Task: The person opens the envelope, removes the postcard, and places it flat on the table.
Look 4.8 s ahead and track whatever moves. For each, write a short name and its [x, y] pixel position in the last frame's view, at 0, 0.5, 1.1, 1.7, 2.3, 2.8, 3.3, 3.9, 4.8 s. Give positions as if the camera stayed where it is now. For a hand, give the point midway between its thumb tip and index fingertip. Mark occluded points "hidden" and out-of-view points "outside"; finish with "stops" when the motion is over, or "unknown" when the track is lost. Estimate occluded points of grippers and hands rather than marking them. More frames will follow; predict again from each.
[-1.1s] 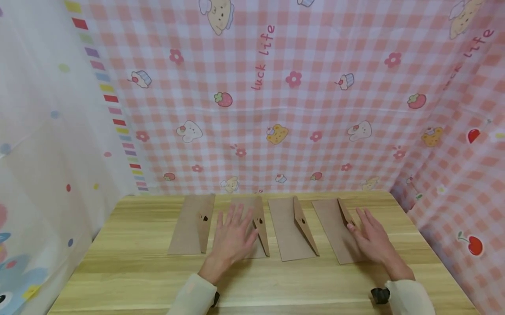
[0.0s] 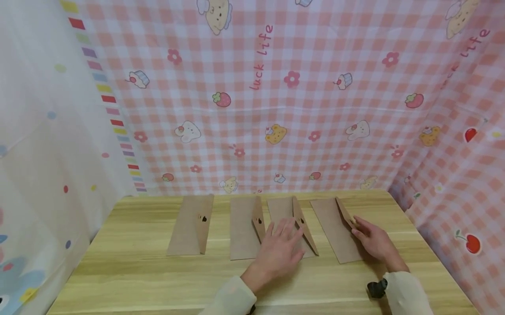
left hand: [300, 233] [329, 252] [340, 258] [341, 259] unknown
right hand: [348, 220] [345, 220] [343, 221] [344, 221] [349, 218] [356, 218] [358, 218] [360, 220] [355, 219]

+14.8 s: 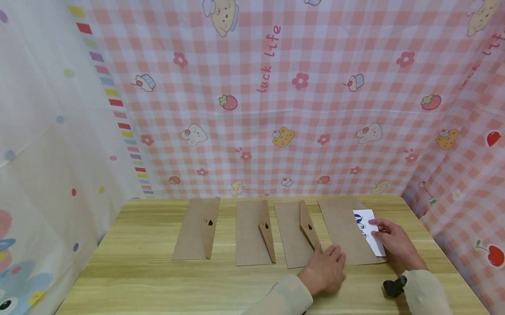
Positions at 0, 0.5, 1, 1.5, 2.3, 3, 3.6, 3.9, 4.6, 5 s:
white postcard with blue logo: [368, 231] [369, 231] [370, 230] [372, 230] [376, 228] [381, 228] [390, 225] [392, 226] [391, 231] [389, 234]
right hand: [365, 225] [367, 224] [369, 223] [371, 222] [378, 220] [384, 219] [395, 218] [396, 218] [394, 222] [390, 226]

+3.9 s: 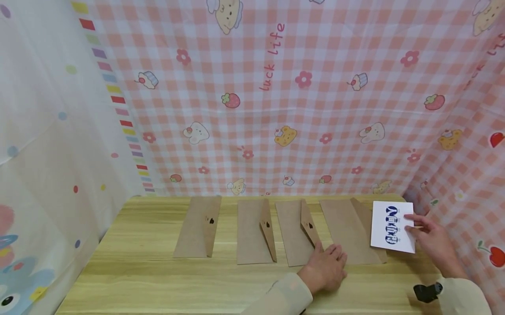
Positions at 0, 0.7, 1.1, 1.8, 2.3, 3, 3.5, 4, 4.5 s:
white postcard with blue logo: [393, 226] [393, 231] [390, 234] [389, 251] [388, 260] [389, 273] [389, 280] [388, 290] [386, 292]
right hand: [398, 218] [396, 222] [392, 226] [391, 242] [390, 252] [389, 261] [390, 268] [388, 275] [389, 278]

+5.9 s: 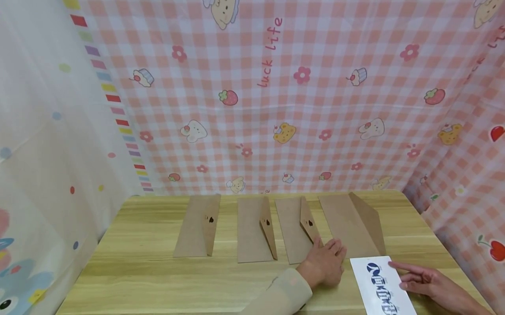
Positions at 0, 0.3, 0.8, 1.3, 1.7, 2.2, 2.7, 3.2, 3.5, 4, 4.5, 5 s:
right hand: [386, 267] [385, 268] [385, 270] [383, 270] [383, 269] [384, 267] [385, 266] [386, 263] [384, 262] [377, 251] [363, 242] [341, 238]

